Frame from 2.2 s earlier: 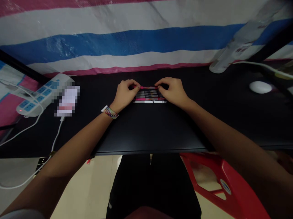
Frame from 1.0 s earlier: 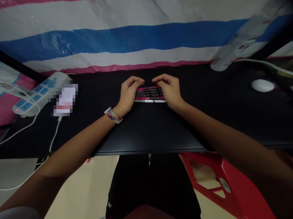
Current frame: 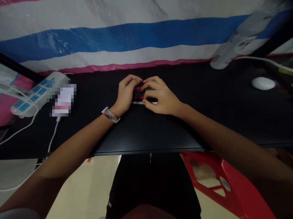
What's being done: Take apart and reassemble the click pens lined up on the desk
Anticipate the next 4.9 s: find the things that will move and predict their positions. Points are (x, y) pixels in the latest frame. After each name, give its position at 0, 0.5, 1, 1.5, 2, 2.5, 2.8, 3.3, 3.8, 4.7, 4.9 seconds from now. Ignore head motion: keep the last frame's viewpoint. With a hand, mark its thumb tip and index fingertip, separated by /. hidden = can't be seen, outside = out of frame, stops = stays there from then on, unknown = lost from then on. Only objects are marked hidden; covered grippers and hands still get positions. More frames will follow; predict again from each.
white click pen: (146, 103) (147, 105) (149, 89) (147, 76) (144, 77) (146, 75) (145, 75) (145, 75) (150, 71) (153, 71) (154, 71)
left hand: (138, 78)/(141, 83) (139, 77)/(140, 83) (150, 84)/(145, 88) (140, 76)/(138, 80) (138, 73)/(135, 79) (138, 71)/(136, 77) (139, 72)/(136, 77) (140, 74)/(136, 77) (134, 70)/(130, 72) (129, 66)/(128, 77) (128, 65)/(127, 78)
right hand: (144, 100)/(144, 105) (143, 105)/(144, 107) (148, 90)/(148, 91) (158, 68)/(158, 75) (154, 70)/(159, 74) (157, 70)/(162, 72) (157, 70)/(161, 72) (157, 71)/(162, 72) (162, 65)/(167, 70) (167, 61)/(170, 67) (168, 62)/(171, 67)

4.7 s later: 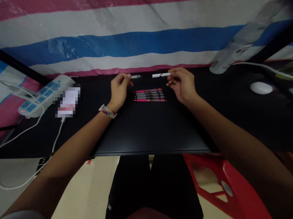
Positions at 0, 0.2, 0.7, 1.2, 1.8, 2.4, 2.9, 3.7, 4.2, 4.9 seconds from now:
white click pen: (155, 75) (156, 75) (150, 81) (149, 80) (148, 80) (148, 80) (150, 79) (152, 76) stops
left hand: (132, 71)/(130, 81) (131, 70)/(130, 82) (141, 76)/(137, 87) (140, 79)/(138, 78) (140, 80)/(138, 76) (142, 80)/(140, 79) stops
right hand: (168, 66)/(171, 72) (169, 67)/(172, 72) (161, 74)/(165, 75) (160, 77)/(162, 76) (160, 77)/(162, 76) (160, 77)/(162, 77) (166, 69)/(161, 74) (168, 67)/(162, 73) (167, 67)/(162, 71) (170, 67)/(166, 71)

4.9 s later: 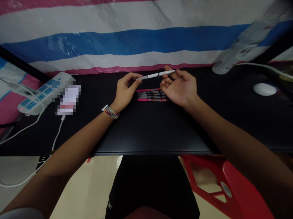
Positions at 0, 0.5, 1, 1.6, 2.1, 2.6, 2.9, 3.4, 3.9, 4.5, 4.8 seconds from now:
white click pen: (155, 75) (155, 75) (154, 75) (154, 76) (155, 75) (154, 75) (150, 78) (149, 86) stops
left hand: (144, 78)/(143, 77) (144, 77)/(142, 77) (144, 78)/(143, 78) (144, 77)/(142, 77) (144, 77)/(142, 78) (144, 77)/(142, 77) (142, 79)/(141, 77) (139, 87)/(140, 86) (138, 88)/(141, 87) (147, 85)/(147, 83) (146, 84)/(147, 85)
right hand: (173, 66)/(168, 69) (172, 67)/(169, 67) (170, 66)/(169, 68) (170, 68)/(169, 68) (172, 66)/(168, 68) (173, 63)/(167, 69) (161, 77)/(164, 77) (160, 86)/(155, 85) (160, 88)/(155, 88) (158, 86)/(153, 82) (158, 87)/(153, 84)

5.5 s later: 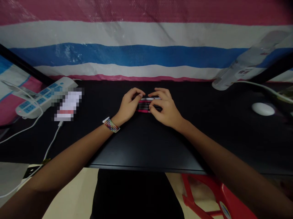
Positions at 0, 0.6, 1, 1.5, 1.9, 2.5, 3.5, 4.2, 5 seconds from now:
red click pen: (147, 111) (147, 117) (149, 98) (150, 92) (149, 92) (149, 91) (150, 91) (153, 88) (153, 90)
left hand: (141, 95)/(145, 96) (142, 94)/(143, 95) (149, 97)/(148, 99) (143, 92)/(144, 93) (142, 90)/(141, 96) (143, 89)/(140, 91) (139, 90)/(137, 89) (135, 88)/(135, 88) (138, 91)/(138, 89)
right hand: (151, 106)/(150, 111) (145, 117)/(148, 118) (152, 99)/(153, 100) (160, 91)/(161, 90) (158, 92)/(160, 90) (160, 90)/(161, 89) (161, 89)/(162, 88) (169, 87)/(169, 86) (168, 89)/(168, 88)

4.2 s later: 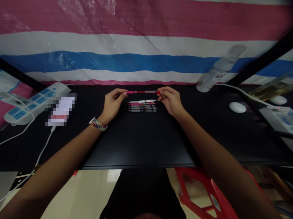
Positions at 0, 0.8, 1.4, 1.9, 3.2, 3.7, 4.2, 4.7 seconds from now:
left hand: (128, 92)/(128, 92) (130, 95)/(130, 93) (135, 96)/(136, 94) (137, 98)/(137, 91) (137, 99)/(137, 96) (137, 99)/(138, 96) stops
right hand: (159, 91)/(159, 90) (158, 93)/(158, 92) (151, 97)/(151, 95) (151, 97)/(151, 95) (150, 96)/(150, 94) (149, 97)/(150, 95) (153, 92)/(148, 91) (157, 90)/(151, 90)

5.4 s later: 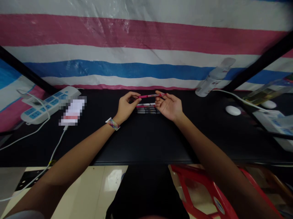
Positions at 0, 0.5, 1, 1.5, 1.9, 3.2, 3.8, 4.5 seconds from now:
red click pen: (150, 96) (150, 95) (150, 96) (150, 95) (150, 96) (151, 94) (147, 100) (146, 102)
left hand: (141, 99)/(140, 96) (141, 98)/(140, 96) (141, 98)/(140, 96) (141, 98)/(141, 96) (141, 98)/(141, 96) (141, 98)/(140, 96) (137, 100)/(139, 98) (135, 99)/(136, 98)
right hand: (165, 93)/(156, 92) (163, 92)/(157, 91) (165, 92)/(157, 91) (163, 93)/(158, 92) (164, 92)/(157, 91) (165, 88)/(157, 90) (157, 100)/(152, 99) (161, 98)/(156, 95)

